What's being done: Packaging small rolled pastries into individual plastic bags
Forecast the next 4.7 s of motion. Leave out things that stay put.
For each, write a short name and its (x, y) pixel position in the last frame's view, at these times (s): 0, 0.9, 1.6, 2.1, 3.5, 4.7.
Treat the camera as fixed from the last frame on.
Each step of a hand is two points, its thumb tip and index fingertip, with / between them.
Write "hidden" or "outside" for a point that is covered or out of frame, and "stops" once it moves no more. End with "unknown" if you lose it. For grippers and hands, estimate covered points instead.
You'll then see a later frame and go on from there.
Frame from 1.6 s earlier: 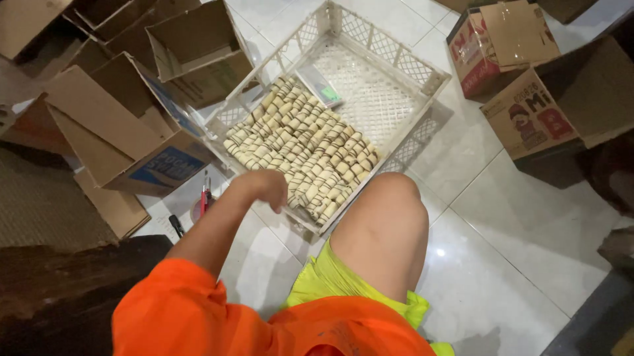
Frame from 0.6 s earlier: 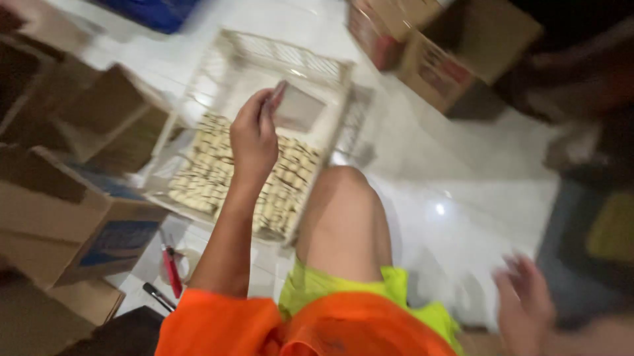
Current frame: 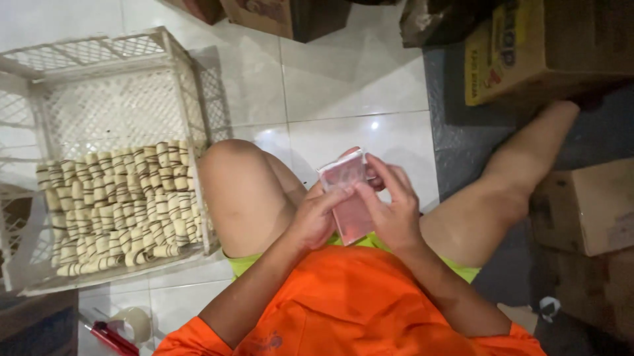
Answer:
stack of clear plastic bags: (350, 199) (356, 192) (344, 203) (355, 194) (354, 209) (342, 236)
clear outer plastic wrapper: (350, 199) (356, 192) (344, 203) (355, 194) (354, 209) (342, 236)
small green label: hidden (357, 183) (356, 183) (356, 182) (363, 194) (357, 220)
left hand: (355, 186)/(359, 160) (356, 195)/(367, 160) (350, 206)/(359, 161) (355, 202)/(367, 170) (372, 221)/(378, 188) (366, 220)/(367, 221)
right hand: (361, 184)/(368, 159) (385, 173)/(382, 172) (374, 183)/(372, 185) (379, 186)/(377, 190) (384, 211)/(386, 191) (384, 241)/(382, 234)

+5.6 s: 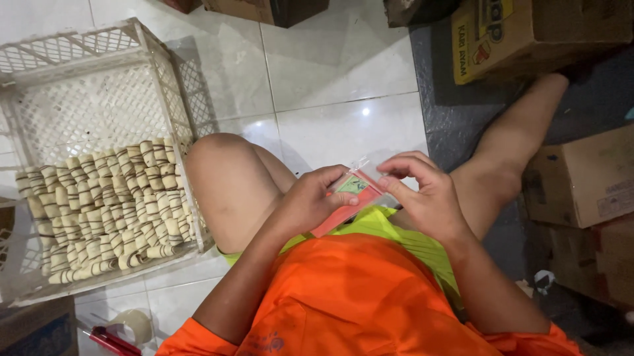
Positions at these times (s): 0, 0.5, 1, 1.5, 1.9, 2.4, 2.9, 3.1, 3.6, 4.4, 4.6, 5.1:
stack of clear plastic bags: (345, 201) (343, 204) (338, 211) (352, 196) (355, 202) (355, 202) (353, 205) (353, 204) (353, 207) (354, 214) (354, 214) (365, 179)
clear outer plastic wrapper: (345, 201) (343, 204) (338, 211) (353, 196) (355, 202) (356, 202) (354, 205) (354, 203) (354, 207) (354, 214) (352, 215) (320, 203)
small green label: (352, 186) (355, 186) (361, 192) hidden hidden hidden hidden hidden hidden (363, 206) (362, 205) (386, 164)
left hand: (359, 202)/(358, 184) (361, 202)/(361, 186) (357, 192)/(365, 187) (368, 229)/(365, 191) (372, 233)/(371, 198) (373, 219)/(372, 202) (369, 211)/(372, 210) (373, 216)/(375, 206) (373, 233)/(377, 201) (356, 226)/(365, 215) (356, 222)/(364, 213) (325, 214)/(333, 188)
right hand: (379, 179)/(381, 166) (378, 180)/(381, 166) (378, 189)/(379, 184) (386, 191)/(370, 187) (378, 206)/(371, 184) (378, 207)/(371, 193) (378, 206)/(371, 193) (375, 207)/(369, 195) (365, 208)/(364, 200) (378, 202)/(379, 202) (372, 208)/(379, 207) (390, 165)/(391, 158)

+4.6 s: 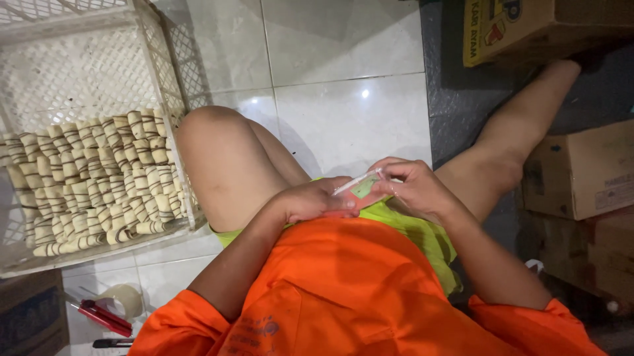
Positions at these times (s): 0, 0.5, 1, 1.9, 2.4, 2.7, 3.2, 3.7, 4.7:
stack of clear plastic bags: (355, 196) (368, 160) (413, 110) (418, 117) (430, 122) (434, 117) (414, 129) (392, 103) (342, 127)
clear outer plastic wrapper: (352, 197) (320, 184) (294, 152) outside outside outside hidden hidden hidden
small green label: (364, 187) (391, 146) (431, 106) (439, 119) (446, 120) (460, 116) (445, 86) (501, 38) hidden
left hand: (357, 205)/(365, 196) (325, 195)/(334, 168) (283, 174)/(283, 150) (527, 17)/outside outside (549, 24)/(502, 10) (414, 148)/(414, 140) (404, 115)/(396, 113) (341, 135)/(336, 121)
right hand: (374, 191)/(380, 190) (395, 147)/(395, 140) (432, 113)/(439, 112) (441, 127)/(443, 126) (451, 127)/(449, 126) (463, 121)/(462, 116) (457, 94)/(449, 99) (514, 43)/(517, 44) (345, 123)/(348, 124)

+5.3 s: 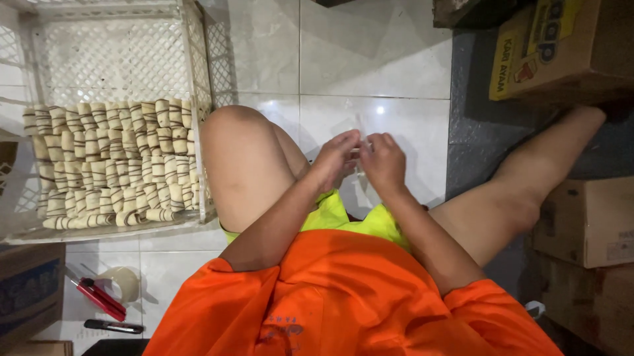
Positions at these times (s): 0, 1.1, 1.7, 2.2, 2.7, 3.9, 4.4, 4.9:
stack of clear plastic bags: (361, 150) (356, 153) (356, 154) (356, 154) (355, 153) (351, 154) (360, 162) (353, 178)
left hand: (359, 137)/(355, 132) (354, 141)/(334, 130) (349, 134)/(352, 135) (347, 138)/(345, 126) (351, 150)/(338, 146) (344, 154)/(339, 144) (342, 150)/(324, 130) (358, 148)/(353, 133)
right hand: (365, 145)/(368, 142) (368, 150)/(370, 145) (365, 170)/(366, 166) (364, 172)/(365, 168) (360, 159)/(374, 151) (349, 169)/(355, 158) (367, 155)/(375, 155) (372, 154)/(379, 146)

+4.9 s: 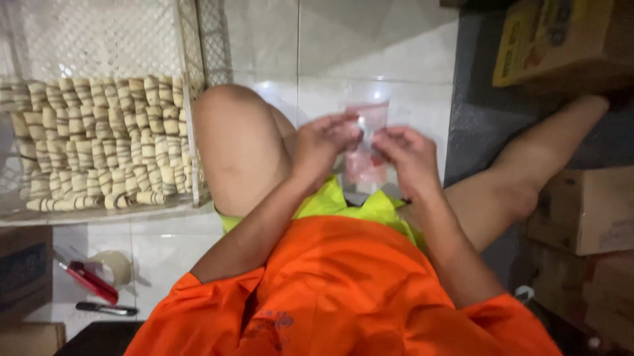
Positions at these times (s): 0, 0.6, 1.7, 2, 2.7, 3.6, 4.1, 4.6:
single clear plastic bag: (366, 140) (327, 134) (273, 172) (277, 178) (276, 161) (277, 174) (316, 156) (301, 145)
left hand: (358, 130)/(353, 114) (306, 129)/(294, 105) (244, 199)/(246, 181) (250, 195)/(244, 166) (245, 171)/(240, 155) (264, 188)/(256, 147) (299, 178)/(304, 134) (299, 157)/(292, 126)
right hand: (373, 136)/(380, 128) (339, 134)/(342, 112) (234, 182)/(228, 182) (316, 101)/(315, 100) (278, 171)/(279, 160) (230, 169)/(212, 156) (450, 42)/(454, 41) (622, 40)/(622, 38)

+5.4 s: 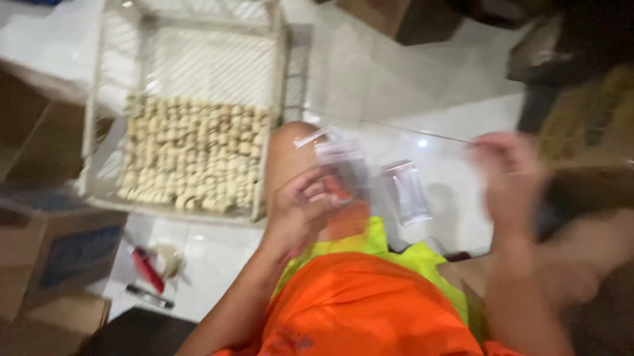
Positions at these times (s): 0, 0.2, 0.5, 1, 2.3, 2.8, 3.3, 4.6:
single clear plastic bag: (344, 186) (327, 181) (320, 191) (320, 182) (324, 187) stops
chocolate-striped rolled pastry: hidden hidden hidden hidden (212, 101) (267, 118) (306, 129) (324, 158)
left hand: (339, 200)/(329, 171) (318, 199)/(303, 169) (289, 190)/(283, 182) (280, 201)/(241, 171) (171, 160)/(180, 155) (203, 153)/(217, 141) (227, 159)/(239, 145) (267, 167)/(287, 156)
right hand: (485, 157)/(481, 145) (343, 207)/(347, 192) (323, 205)/(326, 196) (330, 203)/(330, 183) (217, 118)/(208, 93) (269, 133)/(263, 89) (313, 124)/(294, 117) (320, 170)/(326, 141)

